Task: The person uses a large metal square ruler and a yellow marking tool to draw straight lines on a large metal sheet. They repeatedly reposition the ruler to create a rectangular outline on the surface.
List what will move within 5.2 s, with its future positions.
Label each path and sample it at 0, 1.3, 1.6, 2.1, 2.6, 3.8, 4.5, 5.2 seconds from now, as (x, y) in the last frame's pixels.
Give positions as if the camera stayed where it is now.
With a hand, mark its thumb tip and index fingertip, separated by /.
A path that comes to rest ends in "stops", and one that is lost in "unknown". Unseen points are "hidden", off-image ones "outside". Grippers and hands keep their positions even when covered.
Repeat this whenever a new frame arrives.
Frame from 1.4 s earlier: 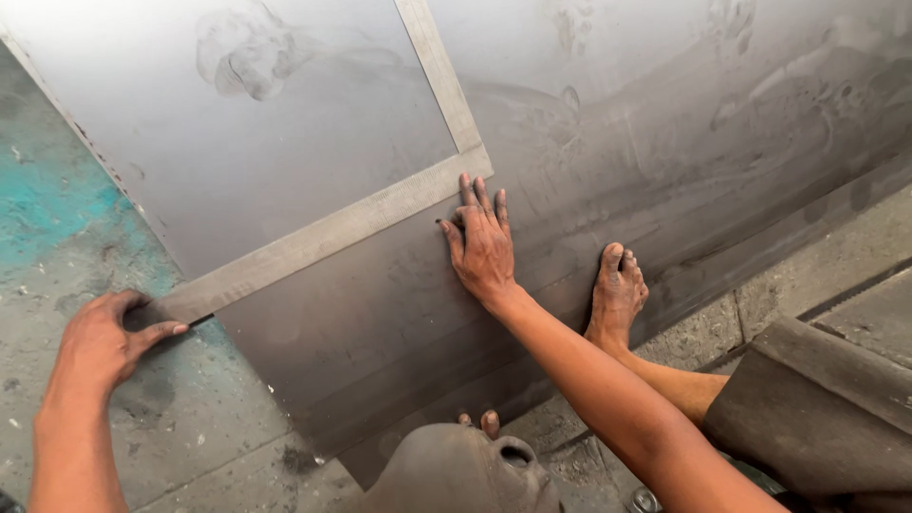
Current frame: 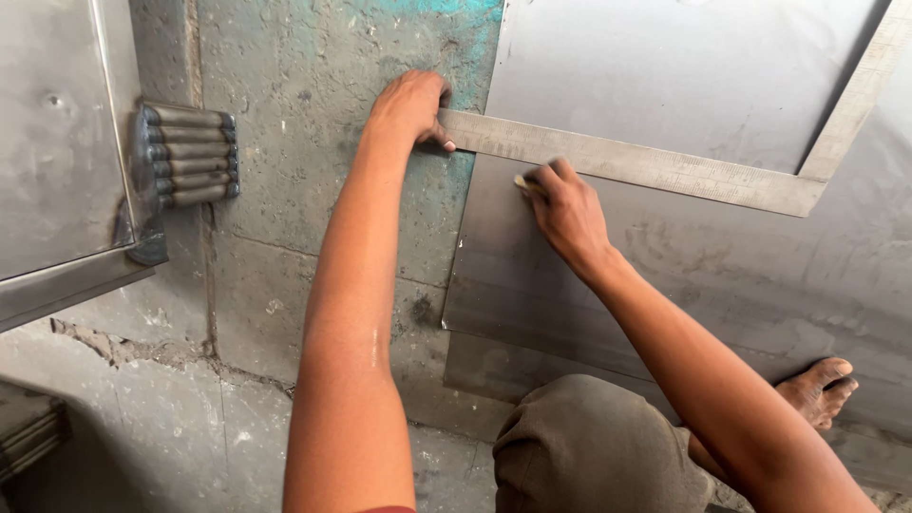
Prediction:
L-shaped metal square ruler: (648, 167) (650, 167) (643, 166) (641, 165) (642, 166) (642, 167) (777, 130) outside
small yellow marking tool: (522, 182) (508, 167) (494, 186) (493, 161) (507, 166) hidden outside outside
left hand: (450, 153)/(438, 111) (454, 152)/(443, 109) (454, 151)/(442, 109) (456, 150)/(444, 109) (453, 152)/(442, 108) (449, 148)/(440, 101) (619, 56)/(621, 21) outside
right hand: (525, 190)/(528, 182) (509, 202)/(518, 187) (501, 207)/(506, 199) (496, 176)/(499, 171) (510, 177)/(512, 166) (502, 247)/(510, 237) outside outside

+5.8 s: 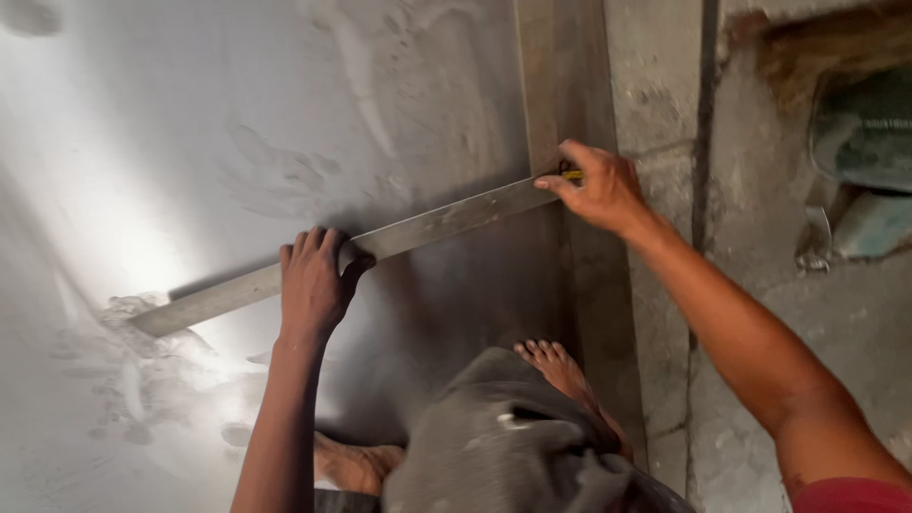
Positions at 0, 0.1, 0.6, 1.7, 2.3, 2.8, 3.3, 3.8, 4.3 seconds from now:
L-shaped metal square ruler: (388, 241) (406, 246) (414, 273) (412, 271) (415, 269) (414, 272) (418, 271) (394, 280) (399, 279)
small yellow marking tool: (571, 174) (590, 192) (617, 214) (560, 257) (557, 256) (554, 254) (533, 282) hidden hidden
left hand: (371, 263)/(344, 249) (394, 267)/(368, 251) (392, 292)/(370, 270) (390, 290)/(374, 268) (391, 286)/(377, 265) (390, 289)/(372, 269) (391, 293)/(371, 267) (246, 345)/(224, 311) (259, 337)/(253, 307)
right hand: (536, 188)/(563, 165) (558, 203)/(583, 179) (584, 231)/(604, 204) (559, 266)/(564, 253) (576, 326)/(572, 321) (559, 264)/(560, 256) (541, 284)/(543, 279) (503, 284)/(508, 283) (505, 281)/(510, 278)

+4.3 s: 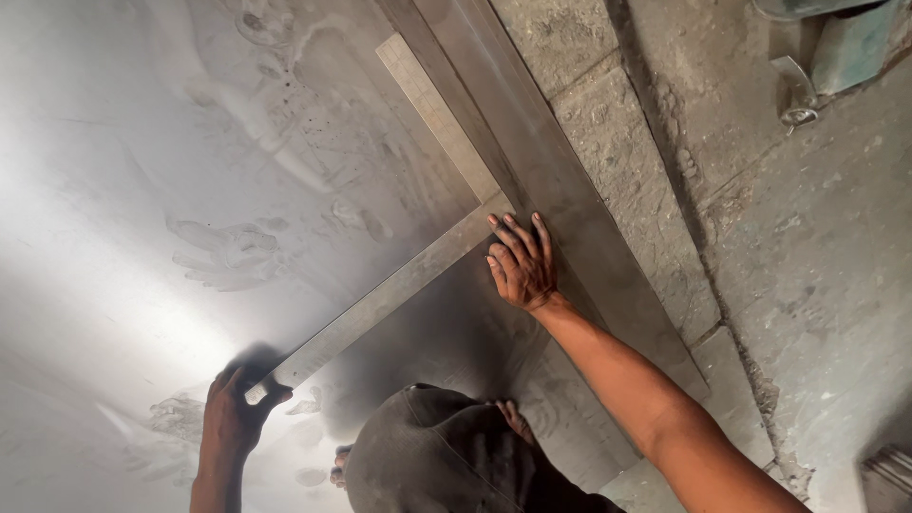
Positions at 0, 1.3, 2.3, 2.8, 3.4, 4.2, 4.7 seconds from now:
L-shaped metal square ruler: (392, 292) (405, 271) (393, 280) (342, 310) (111, 496) (145, 471) (145, 474)
small yellow marking tool: hidden hidden hidden (298, 369) (264, 410) (233, 448) (236, 447)
left hand: (291, 390)/(276, 366) (277, 324)/(283, 326) (293, 308)/(290, 308) (260, 345)/(251, 339) outside outside outside
right hand: (491, 256)/(495, 251) (311, 409)/(306, 409) (317, 425)/(317, 417) (294, 382)/(308, 351) (203, 450)/(206, 424) (241, 450)/(245, 446) (243, 450)/(247, 444)

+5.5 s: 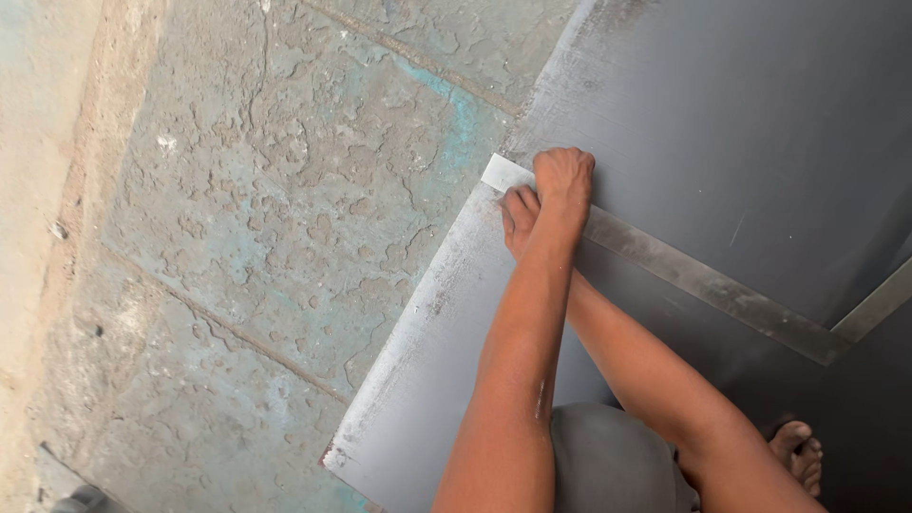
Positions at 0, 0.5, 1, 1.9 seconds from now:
small yellow marking tool: (502, 201) (502, 198) (478, 323) (481, 318)
right hand: (503, 210)/(504, 201) (501, 202)/(506, 194) (481, 307)/(481, 299) (486, 316)/(488, 309)

